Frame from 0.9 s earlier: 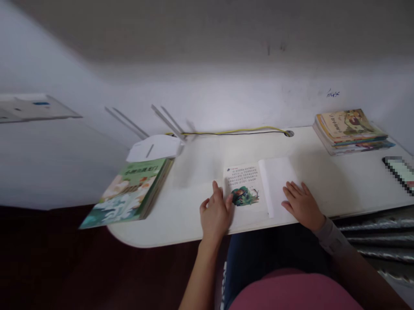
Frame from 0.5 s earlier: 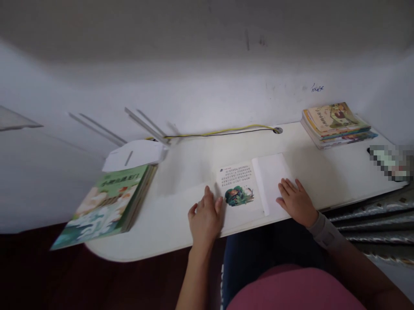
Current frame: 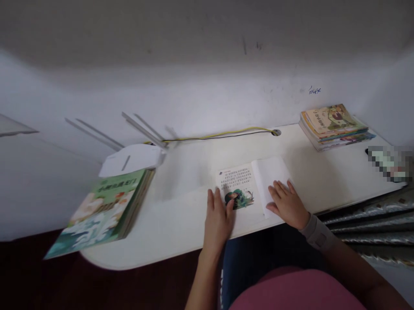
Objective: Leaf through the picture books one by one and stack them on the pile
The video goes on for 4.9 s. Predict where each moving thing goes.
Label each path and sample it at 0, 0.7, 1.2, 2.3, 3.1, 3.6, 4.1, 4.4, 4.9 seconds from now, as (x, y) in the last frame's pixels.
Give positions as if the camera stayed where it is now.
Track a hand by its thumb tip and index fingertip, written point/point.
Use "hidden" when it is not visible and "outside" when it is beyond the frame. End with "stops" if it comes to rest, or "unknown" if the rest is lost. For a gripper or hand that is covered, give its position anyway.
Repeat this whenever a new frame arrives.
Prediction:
pink picture book: (256, 191) (261, 186) (266, 185) (268, 187) (293, 179) (290, 181) (292, 180) stops
clear plastic book cover: hidden (253, 188) (256, 187) (254, 190) (268, 185) (255, 188) stops
left hand: (230, 201)/(217, 187) (228, 204)/(215, 189) (230, 205)/(226, 196) (214, 203)/(208, 201) (256, 174)/(254, 178) (239, 196)/(234, 181) (287, 208)/(273, 188) stops
right hand: (267, 204)/(269, 188) (273, 202)/(274, 186) (278, 200)/(278, 185) (267, 212)/(265, 197) (311, 164)/(299, 158) (307, 185)/(302, 168) (313, 178)/(307, 172) (315, 175)/(308, 168) (312, 174)/(305, 164)

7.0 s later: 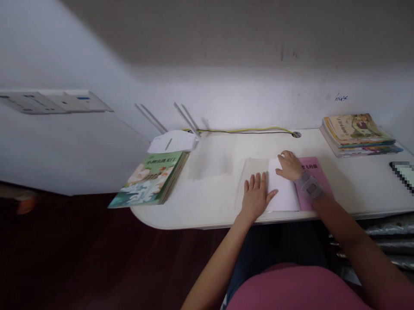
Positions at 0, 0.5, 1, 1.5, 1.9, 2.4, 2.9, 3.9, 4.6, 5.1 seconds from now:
pink picture book: (298, 184) (298, 185) (296, 184) (293, 186) (291, 186) stops
clear plastic book cover: (260, 183) (260, 184) (259, 183) (254, 184) (253, 184) (252, 185) (250, 185) (253, 188) (250, 189) (252, 185)
left hand: (275, 192)/(264, 174) (275, 192)/(263, 174) (274, 192)/(264, 174) (265, 197)/(259, 178) (266, 197)/(259, 178) (266, 198)/(259, 178) (260, 200)/(251, 179) (254, 198)/(245, 180) (241, 192)/(234, 180) (240, 186)/(235, 174)
right hand: (278, 168)/(278, 160) (278, 170)/(279, 163) (272, 169)/(274, 157) (277, 191)/(279, 169) (273, 190)/(276, 170) (273, 185)/(275, 165) (272, 190)/(277, 168) (268, 197)/(274, 173) (267, 207)/(269, 182) (278, 213)/(275, 192)

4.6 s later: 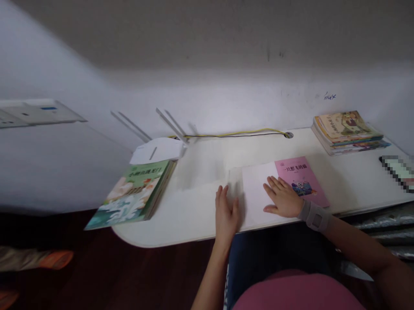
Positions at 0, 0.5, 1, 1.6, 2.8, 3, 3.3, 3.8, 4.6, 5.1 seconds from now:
pink picture book: (283, 189) (285, 188) (297, 185) (289, 193) (278, 179) (278, 180) (277, 178) (277, 180) stops
left hand: (235, 199)/(227, 187) (233, 193)/(228, 180) (313, 191)/(301, 166) (288, 178)/(280, 172) (261, 169)/(249, 160) (255, 169)/(247, 157) (252, 162)/(251, 155) (256, 159)/(250, 168) (269, 170)/(266, 164) (269, 162)/(262, 165)
right hand: (263, 212)/(264, 186) (274, 218)/(271, 196) (327, 187)/(316, 170) (313, 188)/(321, 176) (292, 166)/(294, 157) (296, 164)/(299, 158) (295, 160)/(294, 151) (293, 157)/(297, 165) (287, 171)/(285, 162) (292, 169)/(290, 160)

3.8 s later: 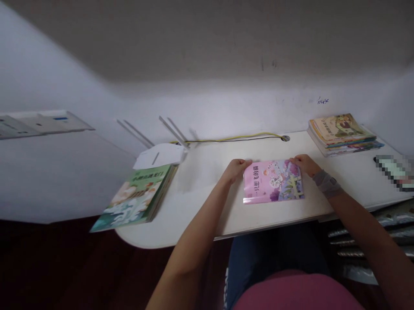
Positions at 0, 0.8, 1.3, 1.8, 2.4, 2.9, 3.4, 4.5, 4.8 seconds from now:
pink picture book: (273, 181) (275, 185) (274, 184) (274, 184) (310, 127) (325, 124) (335, 122) (338, 125) (338, 125)
clear plastic book cover: hidden hidden hidden hidden hidden hidden hidden (198, 173) (217, 165)
left hand: (253, 162)/(248, 171) (266, 172)/(263, 166) (266, 165)/(260, 168) (254, 187)/(250, 187) (292, 138)/(289, 135) unknown
right hand: (289, 159)/(294, 167) (284, 173)/(282, 164) (289, 171)/(287, 162) (288, 170)/(286, 162) (291, 166)/(289, 160) (290, 167)/(289, 163) (290, 166)/(290, 162) (295, 166)/(293, 161) (271, 183)/(275, 165)

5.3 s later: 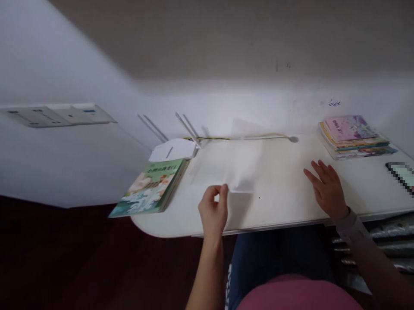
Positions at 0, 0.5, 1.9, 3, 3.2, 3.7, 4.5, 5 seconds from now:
green picture book: (148, 187) (148, 187) (225, 173) (291, 171) (279, 168) (260, 180) (257, 180) (256, 182)
clear plastic book cover: (247, 157) (257, 179) (260, 180) (258, 180) (255, 179) (237, 182) stops
left hand: (225, 188)/(227, 195) (242, 201)/(239, 204) (204, 188)/(200, 189) (235, 197)/(243, 182) (233, 199)/(242, 187) (231, 196)/(238, 189) (227, 166)/(231, 158) (244, 181)/(237, 176)
right hand: (315, 183)/(302, 171) (307, 203)/(305, 187) (309, 195)/(309, 184) (297, 186)/(300, 173) (280, 185)/(284, 161) (240, 202)/(238, 186) (232, 208)/(235, 189) (262, 201)/(266, 184)

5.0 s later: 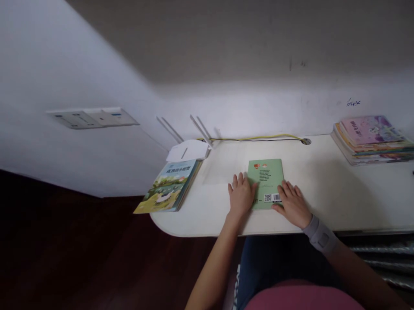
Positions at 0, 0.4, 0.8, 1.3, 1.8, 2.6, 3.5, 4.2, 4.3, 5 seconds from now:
green picture book: (267, 183) (267, 183) (280, 182) (274, 185) (275, 187) (274, 188) stops
clear plastic book cover: (246, 184) (248, 184) (248, 184) (312, 185) (316, 185) (318, 183) (317, 187) (317, 188) (317, 187) (314, 186)
left hand: (255, 184)/(248, 178) (257, 180)/(252, 171) (317, 214)/(312, 184) (305, 214)/(303, 193) (310, 217)/(306, 194) (312, 218)/(306, 196) (310, 224)/(307, 200) (312, 227)/(308, 201) (311, 227)/(307, 201) (311, 210)/(307, 186)
right hand: (273, 205)/(277, 187) (272, 205)/(277, 187) (312, 200)/(312, 196) (319, 206)/(315, 194) (316, 207)/(317, 189) (319, 208)/(320, 188) (314, 210)/(320, 190) (314, 211)/(318, 189) (314, 211)/(318, 189) (315, 199)/(315, 182)

